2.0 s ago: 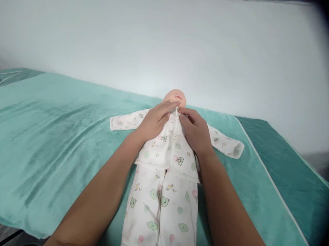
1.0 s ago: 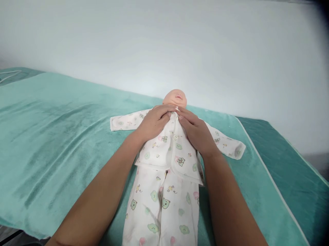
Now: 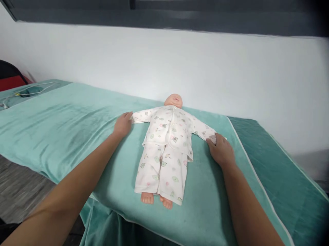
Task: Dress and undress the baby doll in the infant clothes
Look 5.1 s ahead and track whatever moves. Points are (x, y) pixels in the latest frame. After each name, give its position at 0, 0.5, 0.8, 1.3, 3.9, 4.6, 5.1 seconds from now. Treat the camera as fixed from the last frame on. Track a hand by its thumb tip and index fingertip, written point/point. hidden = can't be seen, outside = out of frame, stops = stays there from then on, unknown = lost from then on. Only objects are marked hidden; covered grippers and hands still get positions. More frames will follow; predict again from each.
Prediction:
white printed baby shirt: (170, 128) (170, 128) (170, 128) (170, 127) (173, 135) (171, 129) (172, 127)
white baby romper with teal print: hidden hidden hidden hidden (238, 187) (239, 168) (239, 168)
left hand: (130, 120)/(132, 112) (123, 116)/(126, 110) (126, 114)/(126, 112) (122, 112)/(124, 109) (140, 169)/(141, 163) (172, 107)/(177, 106) (171, 107)/(179, 105)
right hand: (209, 139)/(216, 134) (209, 136)/(214, 131) (208, 136)/(214, 131) (208, 135)/(214, 131) (240, 176)/(240, 166) (178, 110)/(178, 107) (179, 112)/(177, 106)

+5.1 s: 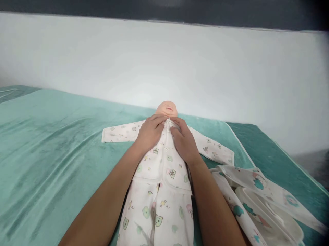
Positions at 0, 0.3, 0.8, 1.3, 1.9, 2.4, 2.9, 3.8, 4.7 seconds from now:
left hand: (162, 122)/(173, 118) (161, 123)/(173, 121) (162, 125)/(172, 123) (164, 131)/(171, 128) (160, 134)/(173, 131) (160, 135)/(171, 134) (162, 140)/(169, 144) (165, 150)/(169, 152) (168, 150)/(164, 151)
right hand: (173, 127)/(170, 119) (173, 128)/(167, 118) (177, 128)/(174, 120) (178, 138)/(171, 135) (178, 138)/(174, 128) (176, 137)/(173, 133) (182, 138)/(179, 135) (175, 137)/(173, 140) (173, 138)/(171, 139)

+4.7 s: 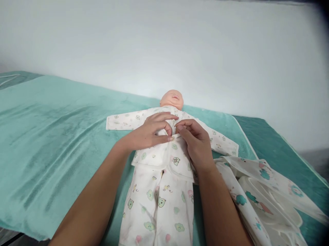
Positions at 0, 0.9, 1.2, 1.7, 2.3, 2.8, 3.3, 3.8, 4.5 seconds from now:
baby doll: (166, 150) (166, 150) (166, 150) (166, 150) (166, 150) (166, 150) (163, 142) (170, 141) (170, 140)
white printed baby shirt: (168, 143) (165, 141) (154, 141) (141, 138) stops
left hand: (173, 138)/(169, 139) (159, 122)/(153, 125) (151, 115)/(143, 117) (133, 115)/(136, 114) (144, 114)/(150, 109) (135, 112)/(139, 108) (135, 112)/(136, 109) (131, 111)/(136, 107) (136, 116)/(140, 112)
right hand: (179, 126)/(178, 127) (184, 123)/(188, 120) (184, 131)/(184, 120) (199, 129)/(197, 120) (193, 121)/(186, 116) (181, 114)/(177, 104) (142, 121)/(144, 119) (146, 115)/(142, 111) (146, 113)/(144, 112)

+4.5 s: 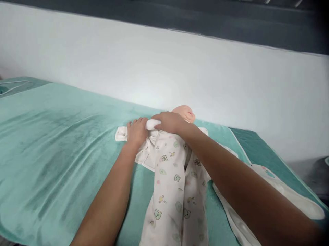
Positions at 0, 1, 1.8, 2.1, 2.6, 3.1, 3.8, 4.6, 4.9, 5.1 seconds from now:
baby doll: (181, 152) (180, 154) (170, 152) (167, 151) (162, 145) (160, 147) (168, 145) stops
white printed baby shirt: (147, 149) (210, 157) (210, 157) (210, 158) (208, 159) (211, 160) (207, 161) stops
white printed baby pants: (177, 188) (177, 188) (177, 188) (177, 188) (177, 188) (177, 188) (177, 188) (170, 189) (169, 192) (169, 196)
left hand: (145, 127)/(148, 123) (199, 138)/(200, 139) unknown
right hand: (157, 125)/(154, 124) (212, 140)/(207, 135) (216, 142)/(209, 135) (214, 142)/(207, 135) (218, 142)/(215, 135) (221, 136)/(220, 133) (204, 136)/(200, 135) (171, 129)/(179, 133) (184, 128)/(192, 141) (190, 136)/(200, 149)

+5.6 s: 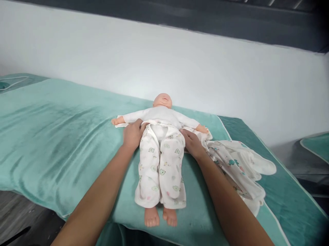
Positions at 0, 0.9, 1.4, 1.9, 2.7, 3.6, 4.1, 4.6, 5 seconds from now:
baby doll: (161, 128) (161, 128) (161, 128) (162, 127) (164, 128) (184, 158) stops
white printed baby pants: (161, 165) (164, 173) (167, 180) (164, 166) (159, 170) (166, 206) hidden hidden hidden
left hand: (146, 122)/(142, 127) (149, 150)/(143, 157) (167, 226)/(156, 164) (170, 195)/(166, 168) (151, 143)/(149, 146) (163, 218)/(154, 203) unknown
right hand: (179, 130)/(182, 139) (179, 142)/(180, 145) (181, 150)/(178, 148) (177, 154)/(184, 162) (163, 197)/(172, 162) (182, 215)/(182, 202) unknown

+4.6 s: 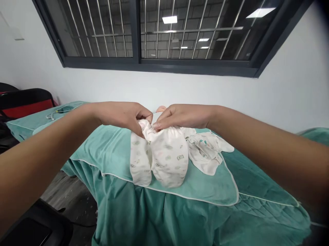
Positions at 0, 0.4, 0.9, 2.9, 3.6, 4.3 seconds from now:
baby doll: (160, 112) (160, 112) (160, 112) (144, 110) (124, 110) (127, 113)
white printed baby shirt: (187, 132) (187, 132) (187, 132) (187, 132) (187, 132) (164, 129)
white printed baby pants: (159, 154) (149, 159) (148, 170) (139, 142) (139, 142) (142, 140)
left hand: (145, 135)/(144, 128) (137, 138)/(129, 131) (154, 133)/(153, 131) (147, 111)/(151, 116) (122, 112)/(124, 117) (147, 132)/(147, 129)
right hand: (157, 126)/(161, 130) (162, 139)/(160, 141) (140, 149)/(140, 148) unknown

